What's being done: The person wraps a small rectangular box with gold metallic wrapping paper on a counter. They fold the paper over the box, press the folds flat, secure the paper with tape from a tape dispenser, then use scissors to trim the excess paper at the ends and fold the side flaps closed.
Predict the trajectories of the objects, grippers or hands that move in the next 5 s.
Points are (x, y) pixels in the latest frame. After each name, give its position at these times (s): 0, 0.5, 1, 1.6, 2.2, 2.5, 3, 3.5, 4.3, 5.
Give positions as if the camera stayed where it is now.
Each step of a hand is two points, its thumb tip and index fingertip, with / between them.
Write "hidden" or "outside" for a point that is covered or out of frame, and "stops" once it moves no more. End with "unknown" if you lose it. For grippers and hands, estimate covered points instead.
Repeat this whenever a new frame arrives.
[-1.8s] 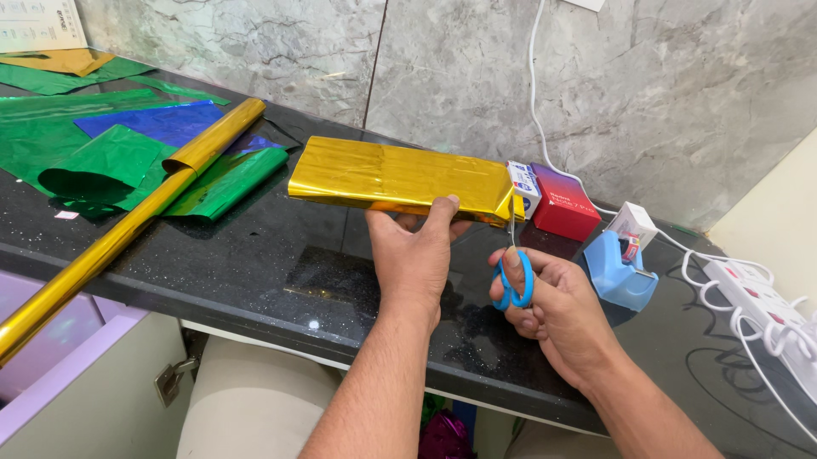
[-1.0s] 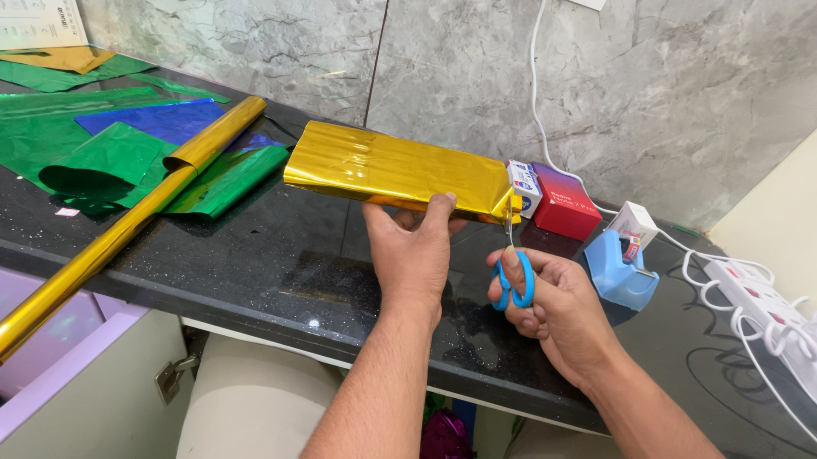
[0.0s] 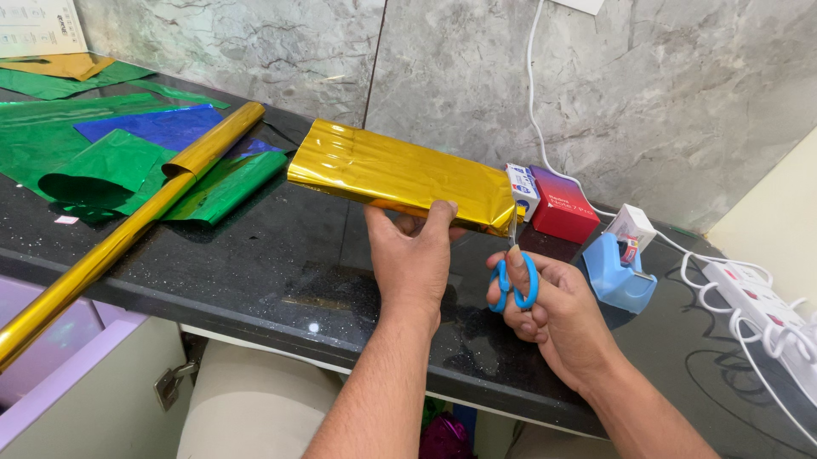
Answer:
box wrapped in gold metallic paper: (402, 177) (402, 178) (406, 177) (403, 184) (404, 181) (418, 161) (484, 139) (528, 189) (496, 162) (373, 188)
blue-handled scissors: (514, 265) (513, 267) (515, 263) (516, 263) (522, 259) (543, 254) (572, 246) (578, 213) (561, 226) (510, 243)
left hand: (448, 203)/(408, 183) (449, 204)/(408, 183) (448, 203)/(405, 180) (443, 200)/(404, 185) (442, 204)/(407, 185) (455, 198)/(411, 166) (474, 222)/(458, 163) (479, 245)/(506, 187) (519, 259)/(522, 224) (422, 197)/(414, 188)
right hand: (516, 251)/(491, 268) (506, 260)/(494, 269) (519, 247)/(498, 267) (517, 248)/(498, 268) (516, 246)/(508, 270) (545, 241)/(526, 244) (593, 230)/(552, 228) (562, 198)/(558, 188) (562, 202)/(550, 199) (499, 222)/(491, 233)

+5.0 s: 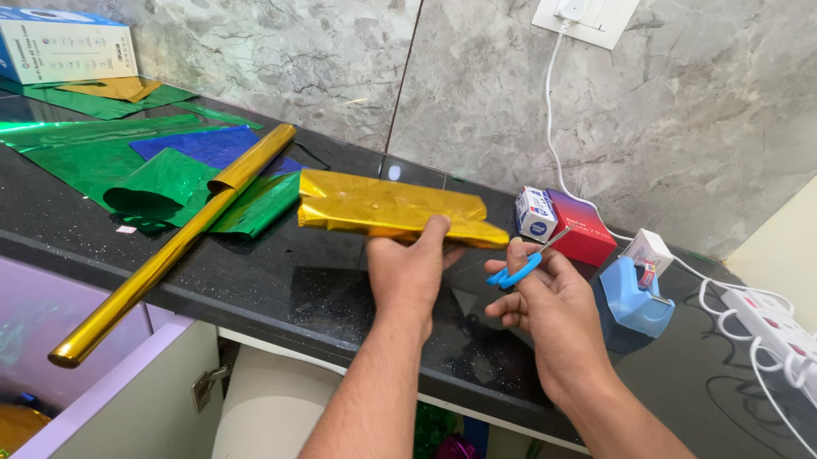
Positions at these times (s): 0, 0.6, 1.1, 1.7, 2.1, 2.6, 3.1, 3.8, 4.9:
box wrapped in gold metallic paper: (398, 208) (399, 188) (390, 190) (394, 184) (385, 183) (438, 177) (467, 190) (529, 204) (548, 207)
blue-handled scissors: (526, 261) (551, 262) (503, 279) (482, 293) (487, 293) (531, 280) (542, 294) (539, 307) (539, 307)
left hand: (443, 217)/(436, 208) (453, 225)/(392, 191) (449, 204)/(388, 188) (463, 214)/(415, 192) (451, 211)/(397, 188) (471, 228)/(437, 198) (473, 229)/(455, 206) (498, 245)/(489, 234) (504, 278)/(478, 253)
right hand: (517, 242)/(508, 252) (539, 255)/(560, 245) (508, 266)/(489, 276) (476, 287)/(472, 279) (481, 292)/(476, 281) (524, 284)/(539, 282) (548, 293)/(552, 290) (534, 252)/(534, 222) (536, 267)/(533, 242)

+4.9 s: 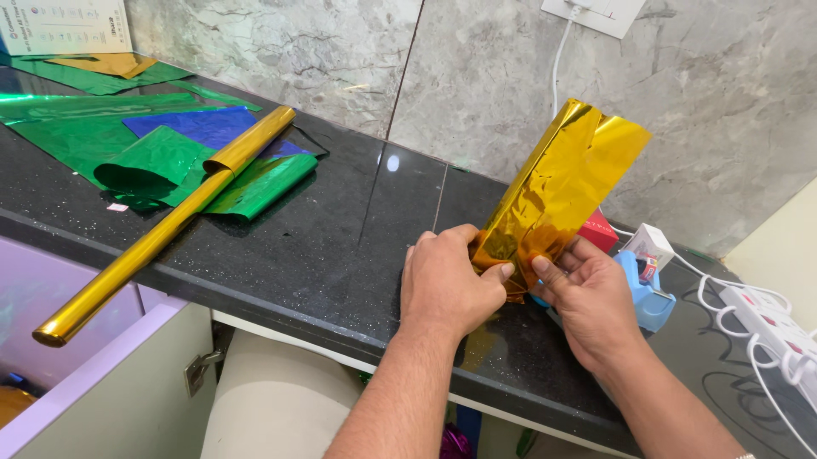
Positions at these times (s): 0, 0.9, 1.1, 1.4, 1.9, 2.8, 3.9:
box wrapped in gold metallic paper: (551, 198) (542, 178) (539, 187) (532, 196) (540, 197) (546, 196) (535, 195)
left hand: (504, 269)/(478, 243) (499, 250)/(480, 232) (508, 259)/(488, 239) (505, 263)/(479, 240) (505, 262)/(473, 243) (585, 148)/(549, 144) (579, 152)/(531, 145)
right hand: (536, 258)/(534, 233) (546, 250)/(531, 233) (526, 263)/(523, 241) (523, 268)/(520, 248) (522, 270)/(520, 249) (508, 283)/(497, 251) (594, 157)/(584, 165)

